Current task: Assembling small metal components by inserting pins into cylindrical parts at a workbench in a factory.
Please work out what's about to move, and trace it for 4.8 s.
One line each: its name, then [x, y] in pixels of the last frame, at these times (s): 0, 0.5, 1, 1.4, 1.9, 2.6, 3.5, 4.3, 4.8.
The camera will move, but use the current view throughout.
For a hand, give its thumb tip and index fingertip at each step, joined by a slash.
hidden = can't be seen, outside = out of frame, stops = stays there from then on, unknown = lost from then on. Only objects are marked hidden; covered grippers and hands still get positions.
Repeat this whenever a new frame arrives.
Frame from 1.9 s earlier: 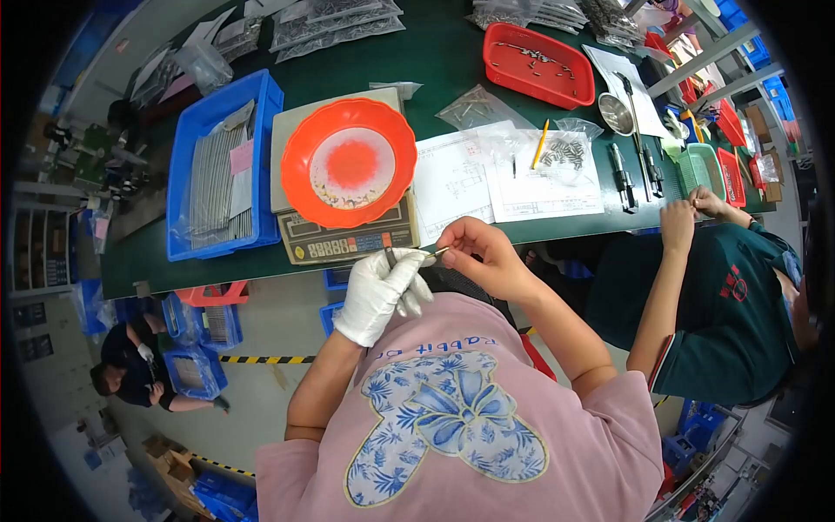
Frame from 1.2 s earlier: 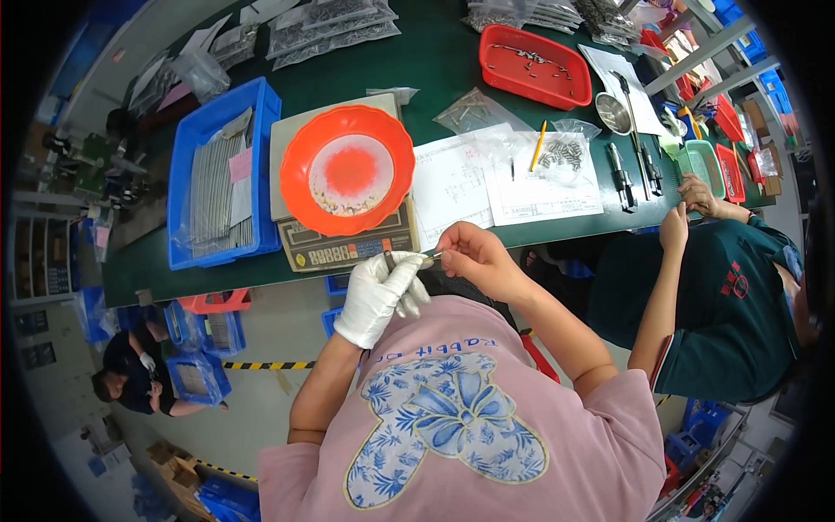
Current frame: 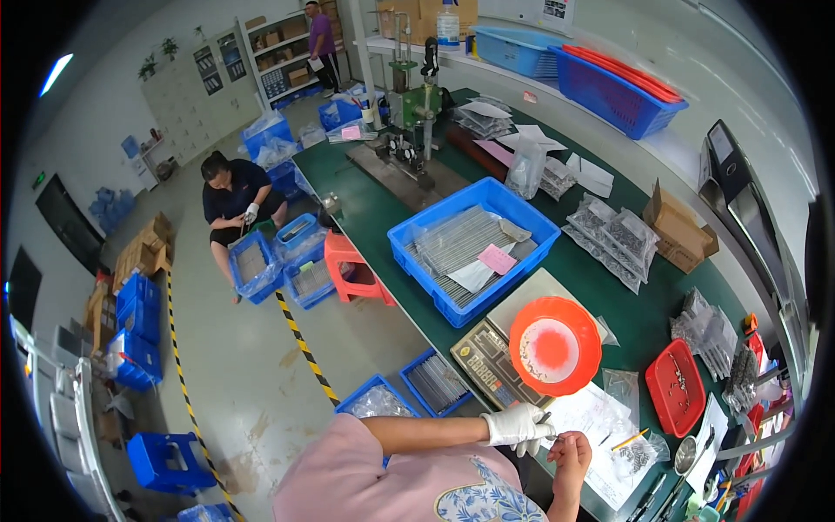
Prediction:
T-shaped metal tool with thin pin: [544, 419] [538, 417] [486, 415] [443, 411] [450, 406] [456, 405] hidden hidden [509, 383]
small metal sleeve: [555, 438] [557, 438] [586, 428] [582, 430] [565, 432] hidden hidden hidden hidden
left hand: [553, 428]/[548, 437] [548, 427]/[544, 435] [491, 411]/[490, 421] [459, 418]/[459, 428] [462, 411]/[464, 420] [470, 409]/[469, 417] [484, 402]/[486, 413] [489, 393]/[490, 402] [522, 392]/[516, 406]
right hand: [571, 435]/[562, 438] [564, 435]/[562, 438] [586, 430]/[592, 437] [582, 431]/[584, 440] [565, 434]/[566, 444] [659, 411]/[657, 419] [609, 459]/[618, 459] [625, 407]/[625, 404] [561, 421]/[569, 416]

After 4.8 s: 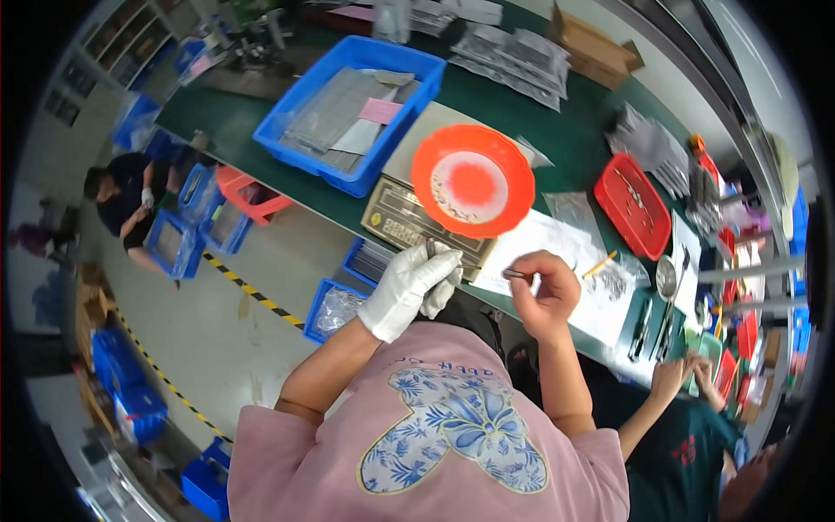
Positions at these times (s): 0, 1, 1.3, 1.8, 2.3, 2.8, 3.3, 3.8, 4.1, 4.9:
T-shaped metal tool with thin pin: [432, 249] [441, 282] [445, 278] [446, 258] [446, 242] [443, 244] [448, 262] [453, 284] [472, 273] [465, 248]
small metal sleeve: [514, 274] [503, 304] [503, 300] hidden hidden hidden hidden [490, 288] [499, 278] hidden
left hand: [452, 255]/[452, 274] [467, 286]/[466, 307] [469, 284]/[469, 304] [479, 269]/[478, 286] [464, 248]/[461, 265] [460, 251]/[459, 268] [462, 273]/[462, 278] [454, 296]/[476, 268] [462, 277]/[476, 240] [460, 261]/[471, 249]
right hand: [515, 276]/[522, 268] [503, 309]/[512, 298] [504, 304]/[510, 293] [509, 282]/[509, 282] [493, 257]/[481, 254] [490, 262]/[479, 247] [491, 269]/[496, 281] [502, 283]/[499, 302] [507, 276]/[505, 291] [509, 239]/[508, 258]

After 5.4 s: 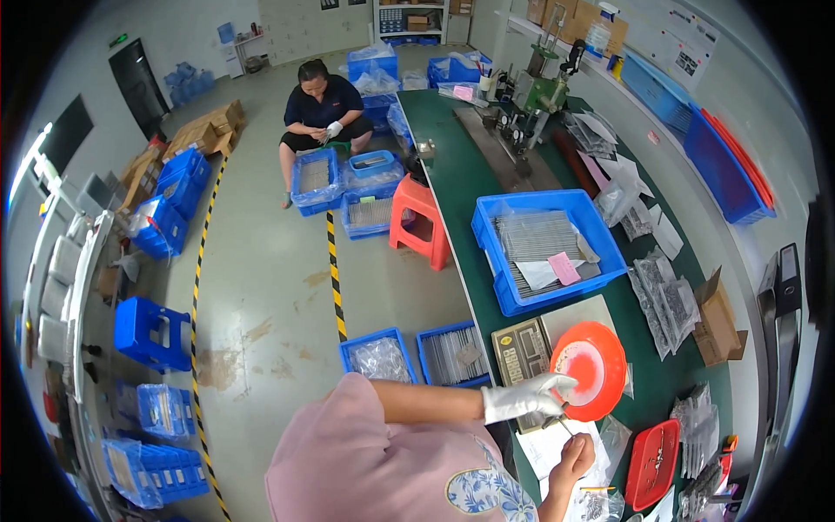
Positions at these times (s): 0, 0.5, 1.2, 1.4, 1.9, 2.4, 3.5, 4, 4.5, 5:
T-shaped metal tool with thin pin: [557, 398] [548, 422] [536, 417] [547, 425] [553, 425] [560, 433] [545, 428] [557, 428] [555, 426] [550, 424]
left hand: [552, 415]/[576, 402] [548, 428]/[556, 428] [535, 427]/[548, 420] [544, 423]/[564, 419] [542, 436]/[563, 433] [556, 440]/[583, 429] [536, 439]/[557, 439] [548, 429]/[577, 420] [553, 425]/[567, 417] [548, 439]/[555, 437]
right hand: [582, 435]/[569, 449] [567, 444]/[558, 455] [557, 448]/[551, 454] [558, 448]/[548, 455] [570, 459]/[558, 461] [568, 453]/[551, 463] [566, 455]/[553, 461] [568, 453]/[554, 459] [572, 454]/[559, 461] [566, 458]/[554, 465]

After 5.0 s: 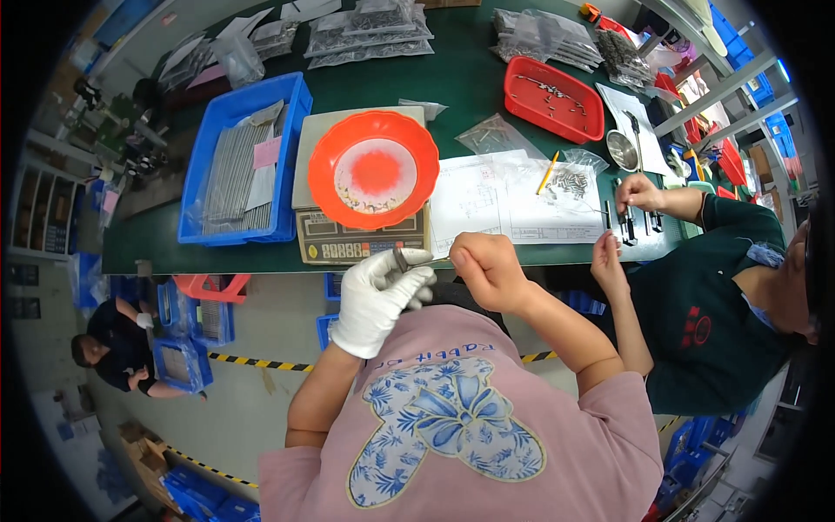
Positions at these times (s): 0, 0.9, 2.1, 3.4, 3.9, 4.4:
T-shaped metal tool with thin pin: [401, 261] [417, 259] [432, 271] [492, 254] [497, 242] [483, 244]
small metal sleeve: [442, 260] [451, 259] [455, 276] [533, 266] [522, 256] [523, 256]
left hand: [418, 271]/[423, 254] [426, 269]/[444, 278] [435, 255]/[444, 254] [508, 255]/[510, 255] [515, 247]/[518, 248] [516, 253]/[511, 255]
right hand: [455, 255]/[462, 266] [465, 253]/[471, 265] [460, 285]/[466, 277] [541, 267]/[538, 268] [533, 261]/[529, 258] [526, 264]/[525, 255]

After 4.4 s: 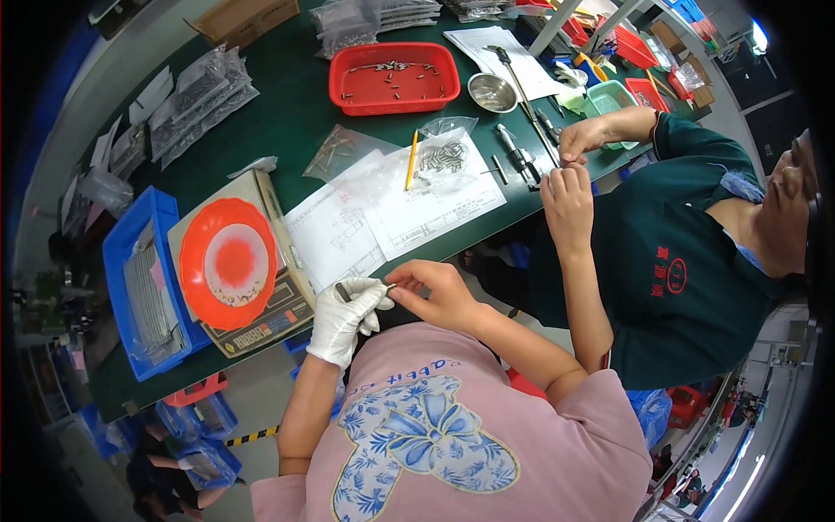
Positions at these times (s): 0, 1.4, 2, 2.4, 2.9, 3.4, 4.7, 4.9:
T-shaped metal tool with thin pin: [343, 294] [342, 289] [338, 292] [340, 290] [337, 292] [322, 310] hidden hidden
left hand: [380, 288]/[379, 288] [358, 281]/[372, 283] [353, 284]/[366, 287] [354, 283]/[366, 285] [351, 283]/[362, 288] [333, 301]/[341, 304] [345, 291]/[354, 300] [332, 293]/[341, 305]
right hand: [397, 292]/[392, 283] [392, 278]/[391, 282] [390, 286]/[391, 285] [387, 285]/[389, 283] [383, 283]/[386, 289] [387, 248]/[401, 248] [360, 302]/[351, 291] [383, 247]/[380, 243]

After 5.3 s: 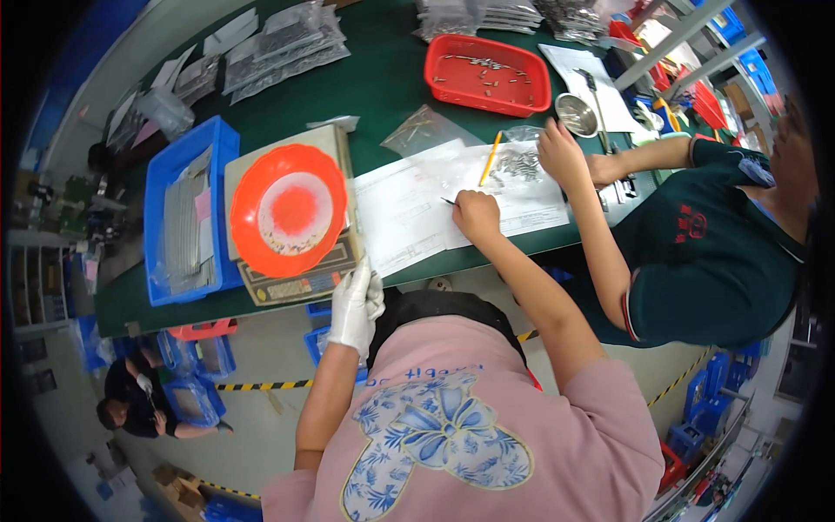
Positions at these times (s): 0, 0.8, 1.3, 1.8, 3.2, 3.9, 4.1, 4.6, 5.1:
T-shaped metal tool with thin pin: hidden [390, 304] [400, 310] [403, 315] [400, 318] [409, 317] [410, 315] [411, 315] [421, 303]
small metal sleeve: hidden [407, 285] [415, 285] [418, 291] [415, 289] [427, 286] [428, 284] [429, 281] [438, 273]
dark double-ended pin gauge: [450, 202] [421, 288] [427, 288] [431, 293] [442, 293] [442, 287] [449, 285] [450, 283] [455, 275]
left hand: [366, 257]/[374, 278] [393, 264]/[397, 284] [404, 270]/[407, 288] [409, 275]/[408, 296] [407, 270]/[411, 283] [418, 266]/[418, 291] [420, 265]/[419, 291] [421, 264]/[420, 288] [432, 259]/[427, 286]
right hand: [460, 206]/[462, 205] [434, 281]/[440, 276] [435, 286]/[453, 285] [441, 293]/[453, 287] [448, 296]/[459, 284] [451, 288]/[466, 281] [451, 286]/[465, 279] [451, 285]/[461, 276] [454, 278]/[459, 277]

